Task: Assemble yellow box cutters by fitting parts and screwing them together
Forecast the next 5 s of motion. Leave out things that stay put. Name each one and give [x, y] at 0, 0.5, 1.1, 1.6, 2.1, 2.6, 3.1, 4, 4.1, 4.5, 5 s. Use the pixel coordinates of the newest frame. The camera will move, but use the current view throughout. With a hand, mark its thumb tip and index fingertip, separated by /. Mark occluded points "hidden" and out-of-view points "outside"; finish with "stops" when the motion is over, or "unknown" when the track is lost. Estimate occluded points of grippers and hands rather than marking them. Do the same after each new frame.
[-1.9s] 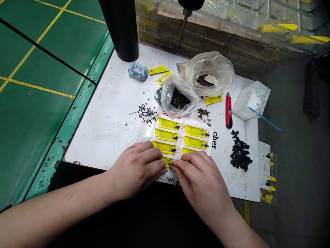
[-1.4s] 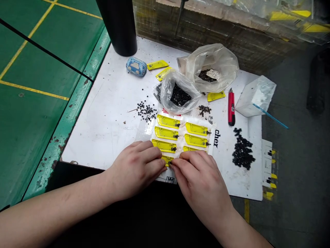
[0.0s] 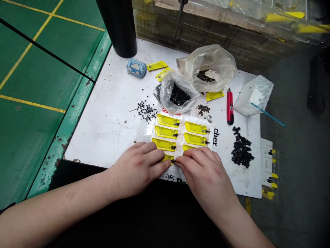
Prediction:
small metal spring clip: hidden hidden hidden hidden hidden [201, 113] [204, 113] [206, 111] [209, 111] [212, 111] [211, 109]
left hand: [165, 168]/[170, 163] [164, 169]/[169, 163] [161, 168]/[171, 163] [204, 118]/[200, 114] [204, 110]/[204, 112] [202, 106]/[202, 110] [202, 108]/[203, 111] [205, 110]/[206, 114] [209, 108]/[207, 116] [228, 102]/[208, 120] [216, 104]/[203, 117]
right hand: [180, 163]/[176, 161] [176, 165]/[172, 163] [213, 118]/[210, 117] [204, 113]/[200, 112] [208, 117]/[208, 118] [207, 115]/[205, 112] [209, 114]/[206, 115] [210, 113]/[208, 113] [213, 113]/[212, 112] [213, 119]/[213, 112] [211, 122]/[212, 109]

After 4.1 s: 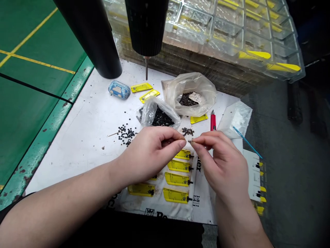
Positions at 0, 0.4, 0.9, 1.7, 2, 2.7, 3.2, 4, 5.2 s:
small metal spring clip: [190, 141] [188, 147] [188, 144] [193, 159] [196, 153] [187, 156] [188, 156] [190, 155] hidden
left hand: [187, 143]/[186, 149] [200, 145]/[185, 157] [192, 141]/[181, 152] [187, 162]/[192, 160] [187, 157]/[185, 150] [187, 156]/[185, 155] [188, 156]/[184, 155] [182, 159]/[185, 156] [180, 159]/[178, 158]
right hand: [194, 144]/[192, 142] [191, 152]/[191, 147] [190, 155]/[189, 145] [197, 161]/[192, 161] [201, 155]/[198, 155] [193, 159]/[191, 157] [192, 159]/[190, 155] [196, 157]/[195, 156] [194, 144]/[185, 135]

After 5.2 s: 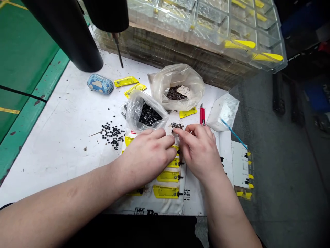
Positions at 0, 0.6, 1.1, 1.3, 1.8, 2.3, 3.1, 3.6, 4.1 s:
small metal spring clip: hidden [174, 130] [174, 132] [176, 132] [182, 161] [178, 164] stops
left hand: [169, 156]/[167, 155] [167, 142]/[168, 140] [164, 137]/[163, 139] [165, 139]/[164, 140] [172, 158]/[170, 159] [172, 166]/[169, 167] stops
right hand: [183, 139]/[174, 130] [180, 134]/[175, 131] [178, 134]/[177, 132] [180, 133]/[178, 133] [189, 162]/[185, 160] [183, 164]/[181, 165] stops

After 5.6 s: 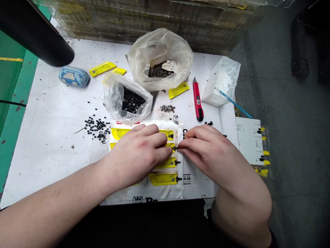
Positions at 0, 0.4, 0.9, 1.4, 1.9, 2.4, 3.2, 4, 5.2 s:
small metal spring clip: [175, 148] [175, 147] [169, 149] hidden hidden hidden [166, 149] [166, 149] hidden
small metal spring clip: hidden hidden hidden hidden [174, 112] [173, 108] [161, 119] [154, 120] [175, 163]
left hand: [166, 152]/[169, 152] [164, 151]/[167, 152] [165, 155]/[167, 151] [164, 156]/[162, 156] [164, 152]/[162, 153] [161, 146]/[164, 146] [139, 116]/[142, 118] [149, 115]/[155, 126] [166, 158]/[161, 158]
right hand: [181, 148]/[179, 148] [179, 147]/[177, 149] [179, 158]/[172, 152] [175, 112]/[175, 112] [178, 111]/[176, 112] [178, 109]/[176, 109] [167, 120]/[164, 118] [163, 122]/[159, 119] [183, 165]/[178, 160]

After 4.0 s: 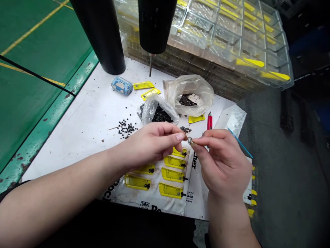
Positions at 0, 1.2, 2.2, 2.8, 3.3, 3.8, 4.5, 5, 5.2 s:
small metal spring clip: [189, 140] [189, 178] [181, 178] [185, 178] [184, 178] hidden hidden hidden hidden
small metal spring clip: hidden hidden hidden hidden hidden hidden hidden [190, 132] [194, 137]
left hand: [191, 137]/[186, 144] [186, 171]/[179, 170] [174, 179]/[169, 180] [179, 182]/[179, 181] [177, 181]/[179, 180] [175, 182]/[174, 181] [174, 179]/[171, 182] [176, 174]/[176, 178] [190, 164]/[188, 168]
right hand: [195, 143]/[194, 141] [193, 182]/[191, 176] [186, 183]/[183, 178] [192, 184]/[188, 179] [192, 182]/[185, 179] [200, 167]/[196, 161] [194, 131]/[192, 132] [195, 132]/[194, 132] [197, 140]/[196, 139]

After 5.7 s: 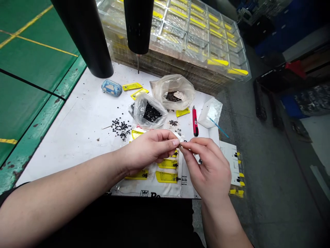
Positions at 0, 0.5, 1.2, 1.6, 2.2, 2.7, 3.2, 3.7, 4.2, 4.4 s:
small metal spring clip: [180, 143] [187, 160] [179, 179] [177, 179] [175, 178] [175, 178] [179, 178] [178, 178] hidden hidden
left hand: [186, 140]/[177, 148] [181, 162]/[185, 163] [173, 178]/[168, 178] [170, 181]/[163, 183] [169, 179]/[162, 183] [168, 179]/[162, 183] [172, 182]/[170, 182] [172, 182]/[170, 182] [170, 183]/[169, 183] [169, 183]/[167, 184]
right hand: [185, 150]/[181, 144] [191, 160]/[184, 159] [186, 183]/[182, 179] [183, 183]/[178, 181] [181, 183]/[176, 178] [181, 182]/[176, 179] [186, 183]/[182, 178] [186, 181]/[181, 178] [184, 189]/[177, 180] [185, 190]/[178, 181]

